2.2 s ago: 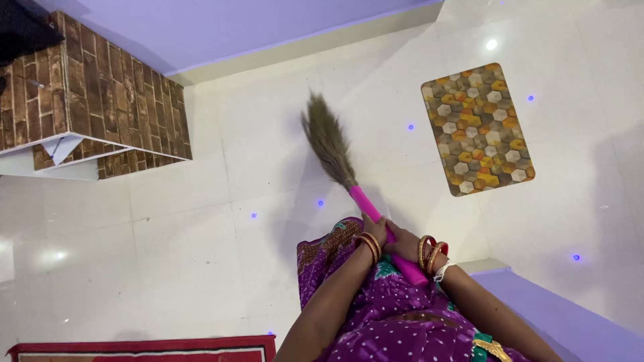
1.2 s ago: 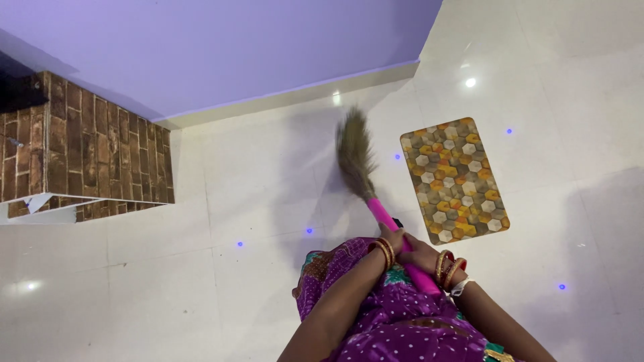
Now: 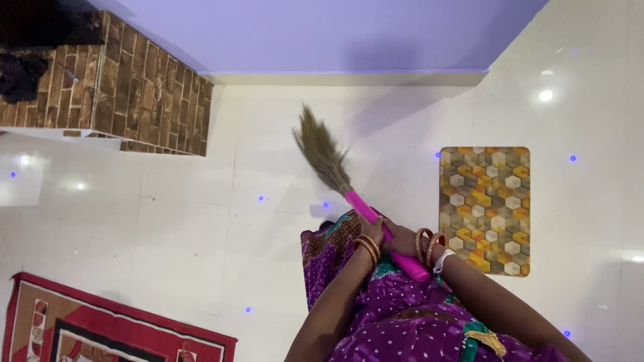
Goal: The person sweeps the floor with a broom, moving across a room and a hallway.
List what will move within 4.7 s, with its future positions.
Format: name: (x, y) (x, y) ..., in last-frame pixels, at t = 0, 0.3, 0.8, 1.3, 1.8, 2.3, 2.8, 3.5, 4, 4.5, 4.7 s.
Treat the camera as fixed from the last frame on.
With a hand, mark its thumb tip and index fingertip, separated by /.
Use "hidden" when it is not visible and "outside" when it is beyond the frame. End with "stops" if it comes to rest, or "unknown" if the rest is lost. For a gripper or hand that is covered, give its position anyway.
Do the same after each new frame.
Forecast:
grass broom with pink handle: (352, 197) (314, 191) (312, 162) (250, 180) (242, 218) (287, 186) (245, 198) (273, 235) (226, 274) (276, 303) (264, 303)
left hand: (380, 215)/(359, 212) (353, 204)/(332, 207) (346, 178)/(329, 180) (283, 175)/(275, 186) (267, 187)/(272, 206) (295, 152)/(307, 172) (265, 164)/(270, 182) (279, 200)/(293, 217) (248, 240)/(254, 254) (277, 271)/(289, 274) (265, 269)/(279, 276)
right hand: (383, 249)/(380, 222) (355, 235)/(346, 207) (334, 204)/(337, 177) (285, 194)/(274, 173) (275, 174)/(251, 179) (301, 136)/(284, 147) (283, 148)/(256, 158) (290, 192)/(270, 199) (265, 239)/(241, 238) (275, 268)/(262, 278) (264, 265)/(252, 271)

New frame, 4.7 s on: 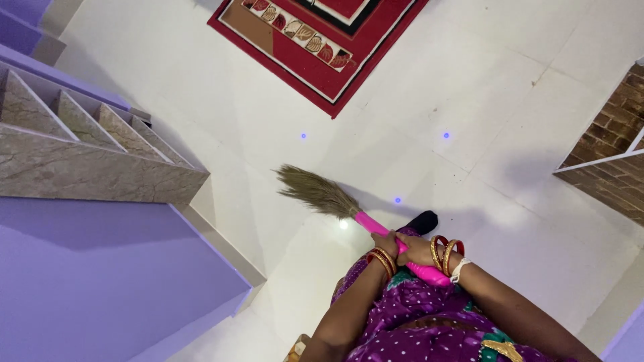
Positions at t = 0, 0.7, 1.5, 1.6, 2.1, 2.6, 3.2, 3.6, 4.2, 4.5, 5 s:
grass broom with pink handle: (361, 218) (449, 132) (463, 105) (469, 93) (451, 114) (450, 177) (369, 159) (384, 111) (375, 89) (401, 35) (436, 27)
left hand: (391, 230)/(376, 232) (463, 170)/(443, 163) (467, 141)/(451, 136) (464, 133)/(451, 125) (435, 152)/(427, 137) (398, 199)/(412, 184) (340, 179)/(352, 165) (355, 143)/(366, 126) (348, 110)/(360, 103) (374, 65)/(384, 55) (396, 65)/(410, 52)
right hand: (400, 263)/(399, 230) (452, 193)/(468, 162) (450, 149)/(474, 136) (446, 141)/(473, 128) (416, 141)/(443, 139) (368, 170)/(399, 194) (312, 148)/(337, 166) (322, 113)/(349, 131) (325, 71)/(343, 92) (349, 27)/(369, 46) (368, 26)/(397, 45)

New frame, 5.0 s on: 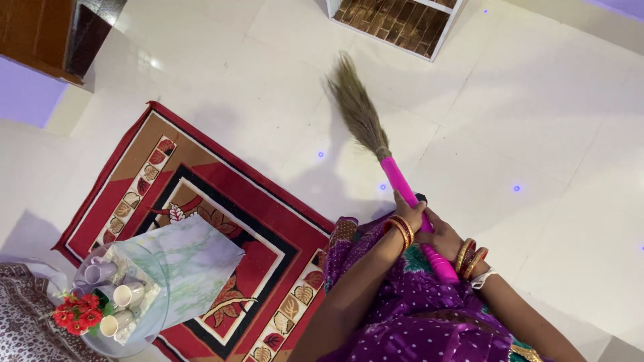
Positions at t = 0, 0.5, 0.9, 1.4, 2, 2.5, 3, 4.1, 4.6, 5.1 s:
grass broom with pink handle: (389, 166) (393, 145) (368, 122) (392, 89) (302, 63) (309, 92) (341, 24) outside (260, 11) (272, 10)
left hand: (423, 202)/(393, 190) (419, 169)/(397, 168) (402, 145)/(378, 147) (418, 116)/(400, 116) (337, 76)/(320, 86) (343, 80)/(333, 104) (377, 12)/(365, 37) outside outside/(295, 27) outside/(302, 22)
right hand: (417, 237)/(421, 202) (417, 189)/(417, 169) (412, 162)/(406, 139) (412, 127)/(414, 109) (342, 87)/(334, 66) (365, 61)/(340, 63) outside outside outside outside

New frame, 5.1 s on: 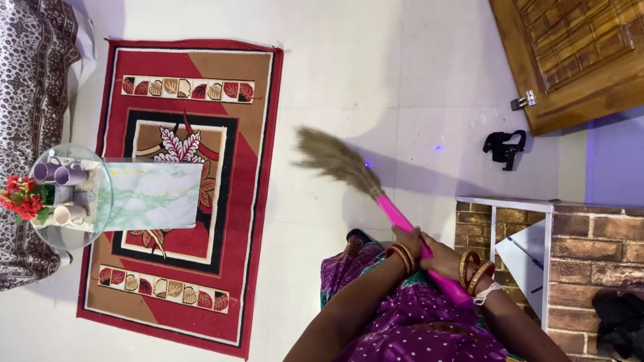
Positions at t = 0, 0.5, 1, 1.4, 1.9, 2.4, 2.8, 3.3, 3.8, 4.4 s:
grass broom with pink handle: (384, 203) (359, 154) (385, 143) (409, 93) (368, 112) (370, 42) (322, 45) (349, 31) (315, 8) outside
left hand: (416, 228)/(395, 227) (392, 175)/(379, 176) (424, 155)/(400, 166) (444, 121)/(423, 123) (403, 123)/(389, 130) (400, 69)/(382, 76) (356, 65)/(339, 78) (380, 57)/(361, 66) (349, 28)/(334, 42) outside
right hand: (419, 267)/(422, 229) (406, 212)/(404, 174) (439, 177)/(428, 147) (454, 151)/(451, 115) (416, 136)/(408, 110) (401, 92)/(403, 62) (363, 85)/(363, 58) (379, 71)/(384, 48) (355, 35)/(353, 12) outside

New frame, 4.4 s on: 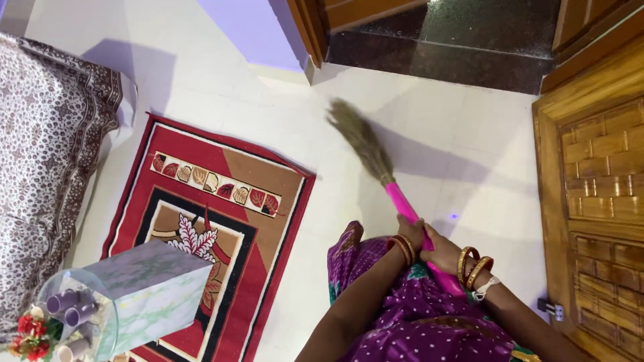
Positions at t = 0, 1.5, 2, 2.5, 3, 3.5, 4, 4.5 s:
grass broom with pink handle: (392, 190) (386, 153) (387, 299) (336, 337) (377, 240) (424, 230) (410, 194) (472, 184)
left hand: (421, 218)/(400, 213) (378, 197)/(367, 179) (343, 320)/(354, 295) (304, 346)/(316, 323) (354, 264)/(355, 246) (387, 259)/(392, 234) (395, 225)/(392, 210) (454, 230)/(441, 204)
right hand: (423, 257)/(429, 222) (349, 208)/(381, 194) (308, 317)/(338, 328) (277, 339)/(298, 346) (321, 272)/(346, 270) (355, 260)/(387, 264) (364, 231)/(390, 226) (431, 246)/(463, 235)

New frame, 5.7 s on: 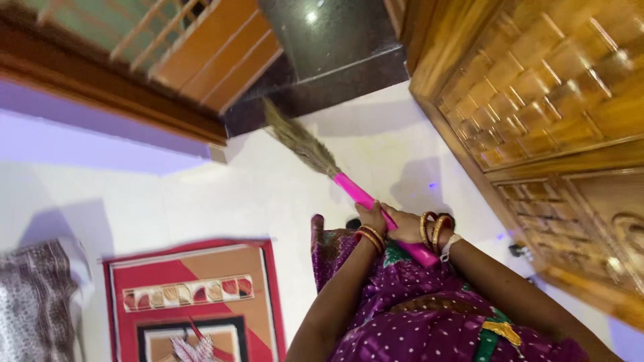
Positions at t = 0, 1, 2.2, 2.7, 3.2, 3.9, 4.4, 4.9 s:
grass broom with pink handle: (342, 180) (416, 147) (320, 131) (298, 148) (335, 54) (332, 57) (321, 23) (341, 115)
left hand: (375, 202)/(358, 201) (454, 167)/(434, 167) (354, 146)/(344, 151) (327, 146)/(323, 158) (368, 75)/(347, 83) (357, 75)/(348, 84) (330, 66)/(325, 61) (327, 158)/(329, 149)
right hand: (390, 237)/(380, 200) (484, 202)/(466, 161) (367, 170)/(358, 140) (342, 154)/(329, 136) (362, 76)/(362, 56) (341, 81)/(355, 67) (305, 74)/(329, 57) (287, 160)/(323, 154)

